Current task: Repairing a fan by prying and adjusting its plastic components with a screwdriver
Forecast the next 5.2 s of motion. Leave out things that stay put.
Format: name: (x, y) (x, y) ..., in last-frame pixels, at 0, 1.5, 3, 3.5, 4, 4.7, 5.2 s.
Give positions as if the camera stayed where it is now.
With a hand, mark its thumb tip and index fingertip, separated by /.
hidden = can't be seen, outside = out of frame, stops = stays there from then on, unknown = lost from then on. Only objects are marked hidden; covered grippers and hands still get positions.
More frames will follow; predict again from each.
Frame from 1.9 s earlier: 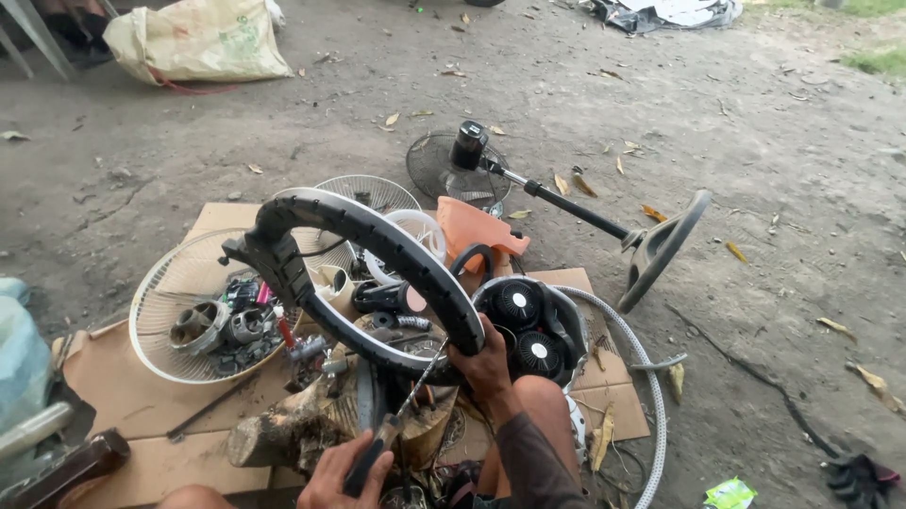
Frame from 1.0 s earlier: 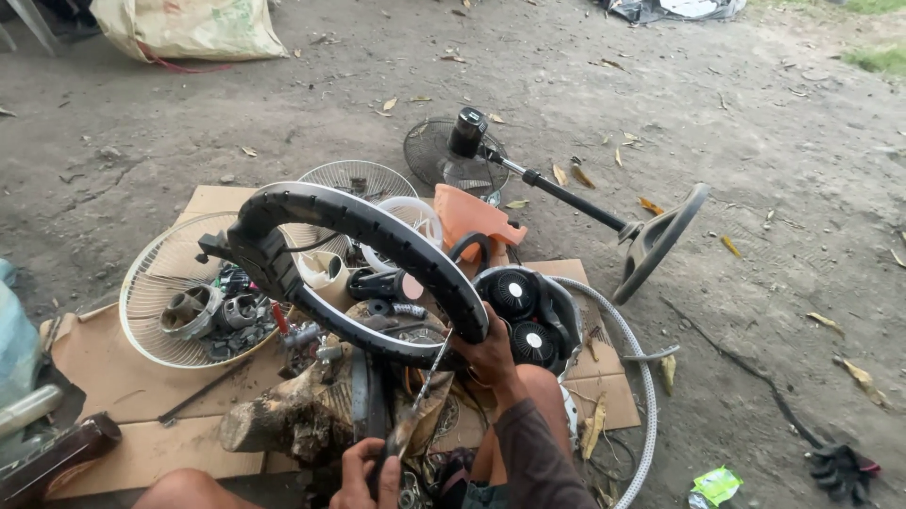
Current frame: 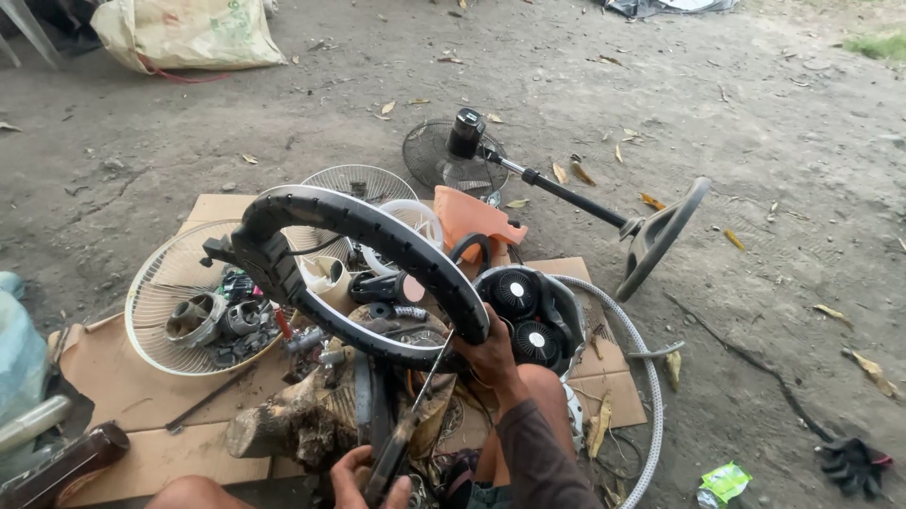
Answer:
left hand: (391, 475)/(368, 455) (379, 465)/(378, 468) (379, 464)/(373, 451) (390, 465)/(376, 461) (371, 459)/(384, 467) (379, 456)/(390, 482) (378, 451)/(385, 460)

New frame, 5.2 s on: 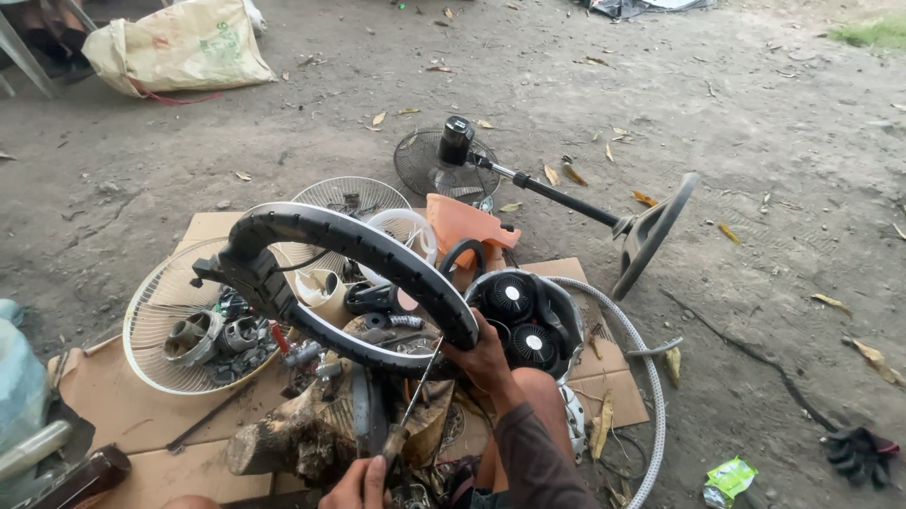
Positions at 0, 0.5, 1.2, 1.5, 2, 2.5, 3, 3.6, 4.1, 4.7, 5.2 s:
left hand: (377, 462)/(385, 471) (377, 461)/(391, 477) (396, 465)/(370, 453) (381, 454)/(378, 444) (395, 458)/(372, 444) (400, 458)/(373, 445) (385, 448)/(383, 451) (373, 451)/(379, 449) (393, 462)/(384, 433) (389, 448)/(391, 451) (382, 435)/(385, 436)

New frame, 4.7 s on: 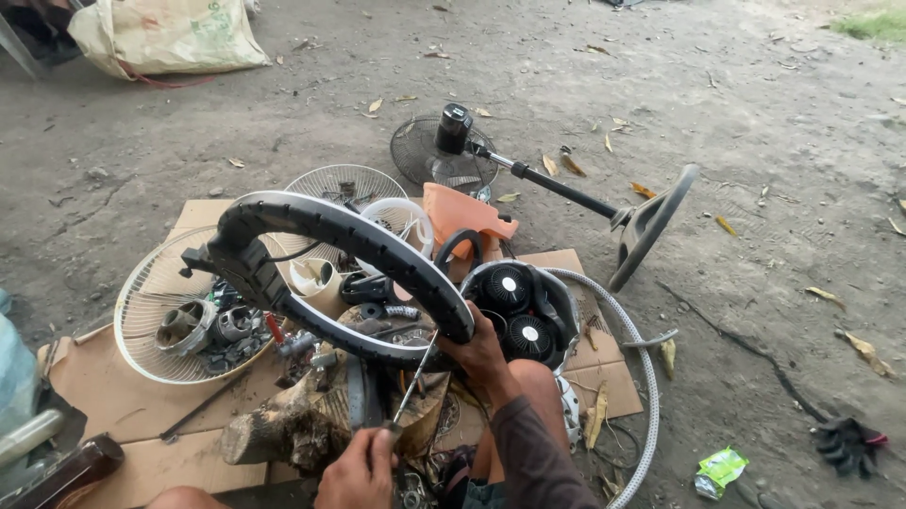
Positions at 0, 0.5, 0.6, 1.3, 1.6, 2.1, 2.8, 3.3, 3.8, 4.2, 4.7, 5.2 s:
long screwdriver with dark handle: (394, 421) (393, 424) (394, 425) (395, 423) (396, 424) (413, 391) (421, 372) (424, 367) (423, 360) (427, 357) stops
left hand: (385, 439)/(387, 441) (379, 426)/(382, 427) (405, 437)/(379, 426) (386, 421)/(394, 425) (411, 436)/(388, 425) (419, 406)/(403, 407) (413, 382)/(411, 393) (417, 377)/(410, 384) (419, 371)/(407, 369) (420, 365)/(410, 372) (421, 366)/(413, 360) (427, 369)/(412, 365)

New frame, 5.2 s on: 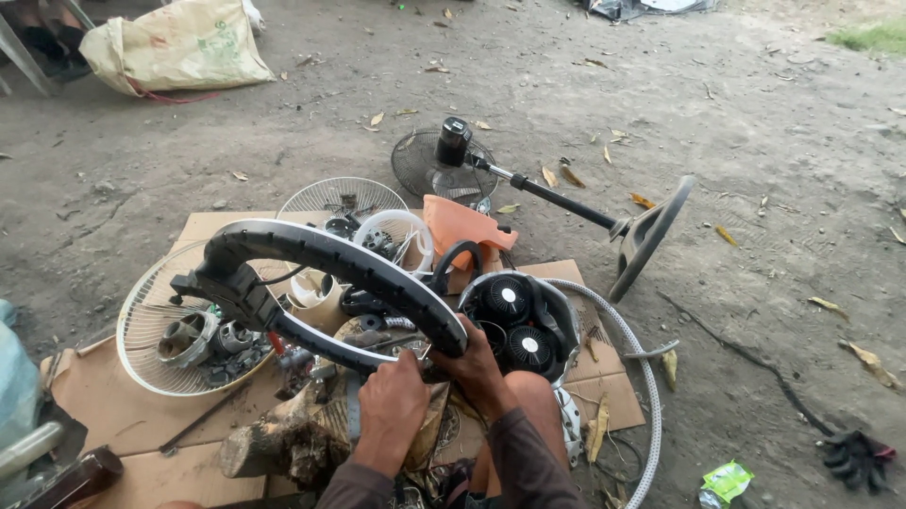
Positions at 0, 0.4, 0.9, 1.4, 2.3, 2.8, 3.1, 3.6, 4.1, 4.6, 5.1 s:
black plastic fan ring with white trim: (337, 256) (339, 256) (335, 257) (338, 255) (333, 262) (355, 233) (350, 234) (347, 240) (336, 251) (334, 252) (342, 246)
long screwdriver with dark handle: (420, 362) (422, 361) (419, 363) (417, 360) (418, 372) (423, 417) (394, 441) (393, 437) stops
left hand: (422, 379)/(407, 375) (410, 378)/(419, 365) (410, 371)/(418, 369) (414, 370)/(414, 375) (425, 370)/(410, 361) (434, 453)/(416, 427) (393, 487)/(383, 445) (391, 481)/(374, 438) (379, 478)/(388, 442) (389, 470)/(365, 440) (391, 464)/(365, 449)
right hand: (430, 355)/(432, 327) (431, 354)/(434, 326) (430, 355)/(434, 327) (427, 358)/(433, 327) (430, 360)/(429, 332) (435, 351)/(439, 336) (434, 352)/(438, 329) (434, 355)/(437, 330) (433, 360)/(434, 332) (435, 364)/(430, 323) (450, 365)/(437, 333)

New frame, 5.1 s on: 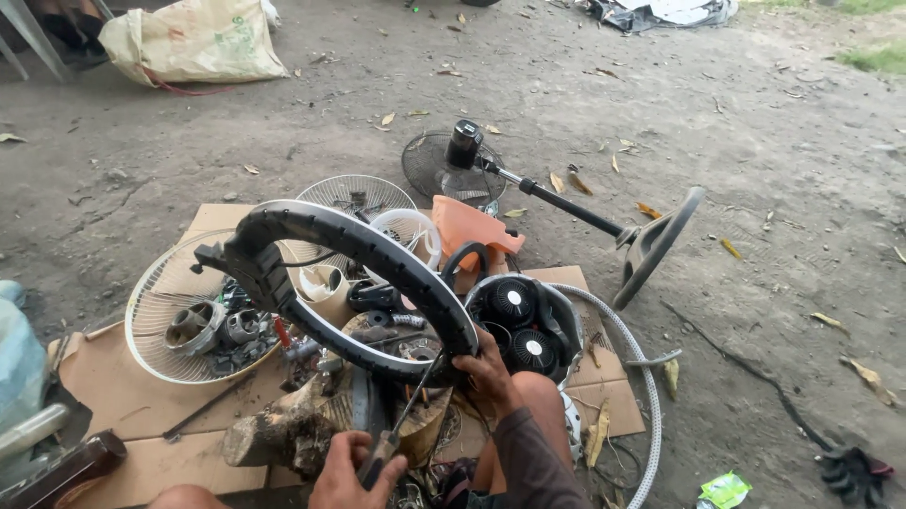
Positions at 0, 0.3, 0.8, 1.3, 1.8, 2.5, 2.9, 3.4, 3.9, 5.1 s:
black plastic fan ring with white trim: (357, 240) (345, 264) (346, 254) (344, 259) (349, 259) (354, 257) (349, 264) (368, 238) (368, 238) (360, 251)
long screwdriver with dark handle: (394, 431) (392, 432) (395, 434) (387, 441) (405, 445) (411, 446) (412, 444) (420, 437) (410, 432) (406, 438)
left hand: (396, 459)/(371, 442) (368, 447)/(374, 444) (397, 449)/(389, 441) (386, 488)/(377, 450) (400, 491)/(388, 446) (403, 491)/(398, 454) (397, 493)/(397, 462) (410, 485)/(401, 448) (386, 490)/(398, 448) (401, 477)/(397, 472)
right hand: (459, 363)/(447, 331) (459, 365)/(443, 329) (458, 362)/(444, 326) (453, 363)/(440, 326) (441, 356)/(443, 326) (431, 347)/(440, 327) (431, 349)/(440, 323) (435, 338)/(445, 322) (436, 339)/(446, 324) (434, 347)/(443, 325)

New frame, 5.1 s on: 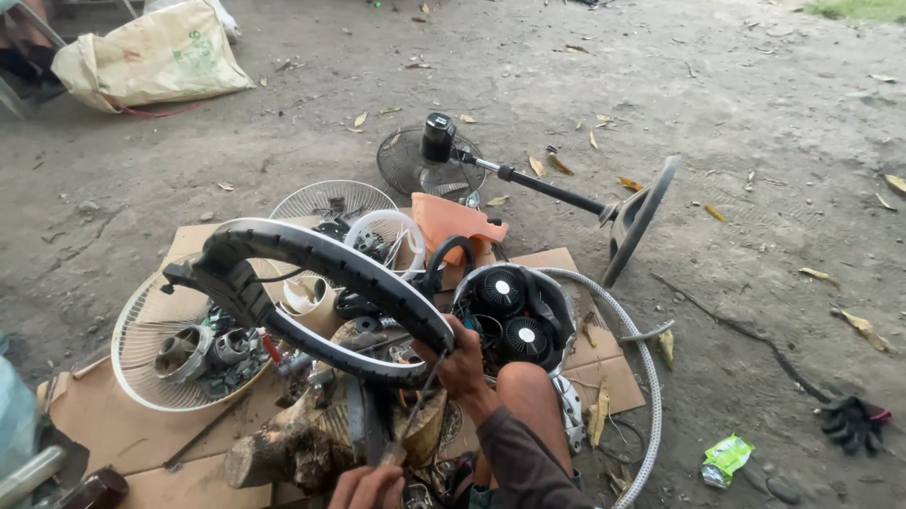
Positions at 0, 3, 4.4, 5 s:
black plastic fan ring with white trim: (330, 260) (330, 261) (309, 280) (276, 275)
long screwdriver with dark handle: (401, 441) (409, 443) (441, 432) (445, 464)
left hand: (399, 480)/(395, 475) (396, 496)/(378, 465) (445, 472)/(433, 449) (449, 500)/(435, 467)
right hand: (416, 348)/(422, 325) (420, 353)/(420, 324) (457, 367)/(429, 311) (352, 313)/(361, 288)

